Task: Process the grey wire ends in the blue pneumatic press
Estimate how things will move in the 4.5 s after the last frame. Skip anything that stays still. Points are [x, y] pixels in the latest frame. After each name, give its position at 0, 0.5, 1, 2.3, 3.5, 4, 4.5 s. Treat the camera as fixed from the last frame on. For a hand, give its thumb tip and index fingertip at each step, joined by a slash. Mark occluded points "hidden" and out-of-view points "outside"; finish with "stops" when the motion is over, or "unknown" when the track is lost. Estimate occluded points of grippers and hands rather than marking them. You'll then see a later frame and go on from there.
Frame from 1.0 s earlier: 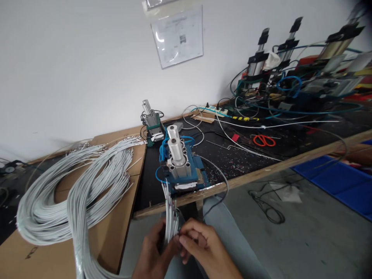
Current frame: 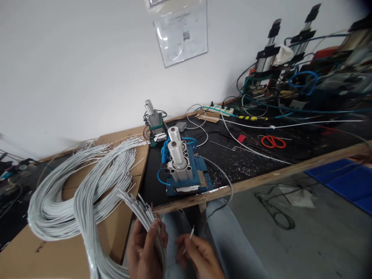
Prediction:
bundle of grey wires: [93, 252] [102, 244] [106, 250] [89, 235] [101, 253] [103, 240] [102, 240]
single grey wire: [191, 235] [191, 236] [189, 244] outside [195, 261] stops
left hand: [156, 219]/[154, 217] [191, 203]/[189, 209] [193, 211]/[193, 218] [204, 250]/[196, 258] [195, 244]/[191, 254] [194, 222]/[191, 242] [194, 228]/[191, 234]
right hand: [186, 237]/[174, 245] [191, 211]/[191, 232] [191, 217]/[190, 241] [194, 257]/outside [192, 249]/[201, 269] unknown

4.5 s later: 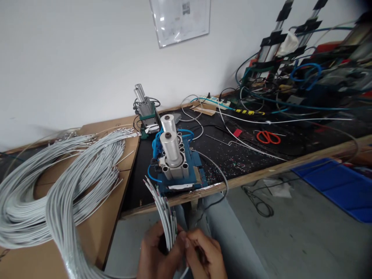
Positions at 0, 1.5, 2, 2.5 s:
bundle of grey wires: [71, 256] [70, 245] [70, 243] hidden
single grey wire: [185, 271] [185, 264] [182, 241] [179, 221]
left hand: [186, 232]/[183, 238] [187, 219]/[183, 230] [179, 219]/[176, 226] unknown

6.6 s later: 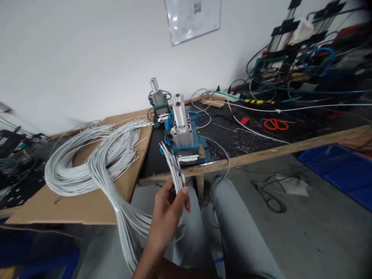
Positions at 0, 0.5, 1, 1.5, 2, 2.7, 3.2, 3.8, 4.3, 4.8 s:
bundle of grey wires: [118, 207] [117, 200] [117, 202] [118, 198] [118, 196] [118, 196] [120, 192] [124, 196] [121, 192] [119, 193]
single grey wire: hidden hidden hidden [196, 200] [197, 206] [193, 215] hidden hidden [196, 197] [196, 197]
left hand: [188, 182]/[188, 186] [192, 188]/[192, 192] [194, 192]/[194, 191] [192, 188]/[195, 189] [203, 194]/[201, 193] [203, 185]/[195, 190] [199, 202]/[197, 210] [200, 199]/[200, 208] [199, 190]/[196, 202] [194, 191]/[194, 203]

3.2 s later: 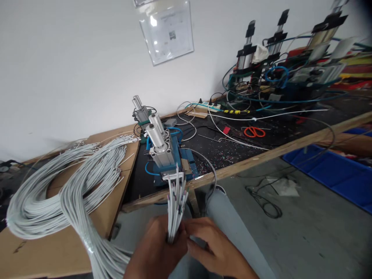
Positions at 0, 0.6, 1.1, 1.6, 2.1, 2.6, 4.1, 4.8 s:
bundle of grey wires: [88, 236] [90, 243] [88, 238] [87, 237] [87, 237] [89, 240] [88, 223] [90, 201]
single grey wire: hidden hidden [182, 225] [181, 225] [180, 224] [182, 224] [178, 216] [173, 198]
left hand: [185, 232]/[182, 244] [184, 229]/[184, 242] [181, 220]/[181, 232] [177, 220]/[180, 234] [175, 221]/[179, 232] [179, 217]/[179, 220] [159, 191]/[159, 193] [155, 176]/[153, 180]
right hand: [180, 240]/[177, 249] [184, 232]/[177, 231] [182, 227]/[175, 245] [179, 225]/[166, 224] [179, 224]/[166, 224] [179, 224]/[168, 226] [182, 212]/[171, 205] [178, 187]/[170, 183]

